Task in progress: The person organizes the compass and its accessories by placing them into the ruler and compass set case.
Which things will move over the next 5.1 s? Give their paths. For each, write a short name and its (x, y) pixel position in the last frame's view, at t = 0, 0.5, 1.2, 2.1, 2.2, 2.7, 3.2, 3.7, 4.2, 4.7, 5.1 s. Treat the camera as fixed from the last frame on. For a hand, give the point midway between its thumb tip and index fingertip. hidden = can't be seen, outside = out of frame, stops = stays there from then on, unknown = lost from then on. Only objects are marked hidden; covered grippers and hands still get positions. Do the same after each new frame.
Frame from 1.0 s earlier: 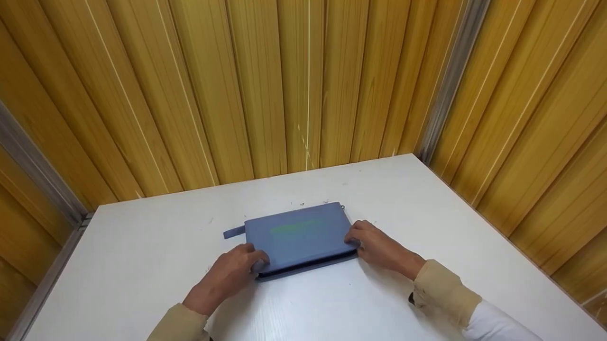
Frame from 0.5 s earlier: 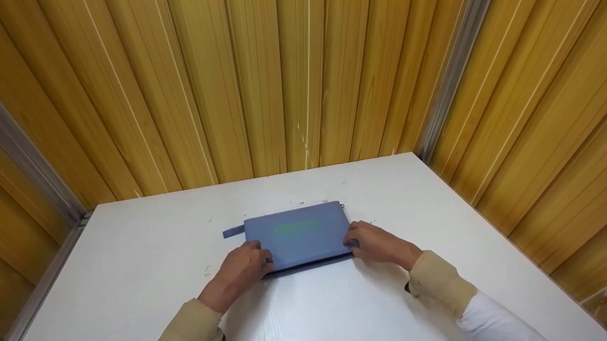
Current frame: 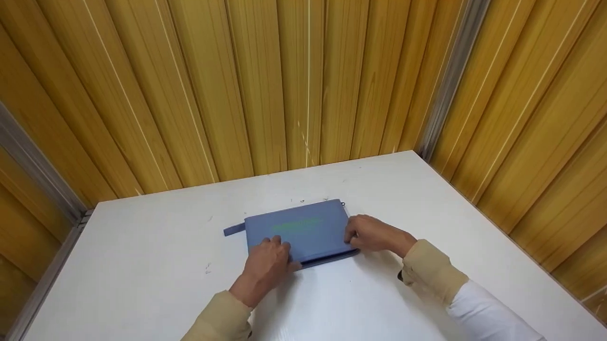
left hand: (295, 262) (308, 260) (300, 251) (301, 254) (301, 253) (301, 254) (304, 255) (305, 257) (306, 257) (301, 255) (301, 259)
right hand: (355, 245) (351, 226) (348, 205) (357, 215) (359, 219) (374, 242) (369, 257) (355, 266) (337, 271) (329, 276) (343, 248)

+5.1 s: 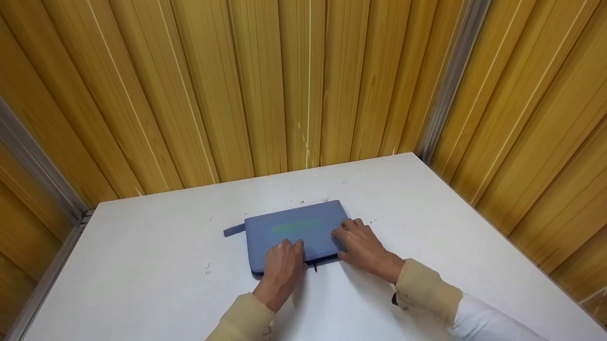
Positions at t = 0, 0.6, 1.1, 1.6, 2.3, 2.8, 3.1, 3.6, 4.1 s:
left hand: (301, 259) (319, 269) (317, 272) (315, 270) (296, 275) (258, 285) (249, 275) (239, 263) (240, 249)

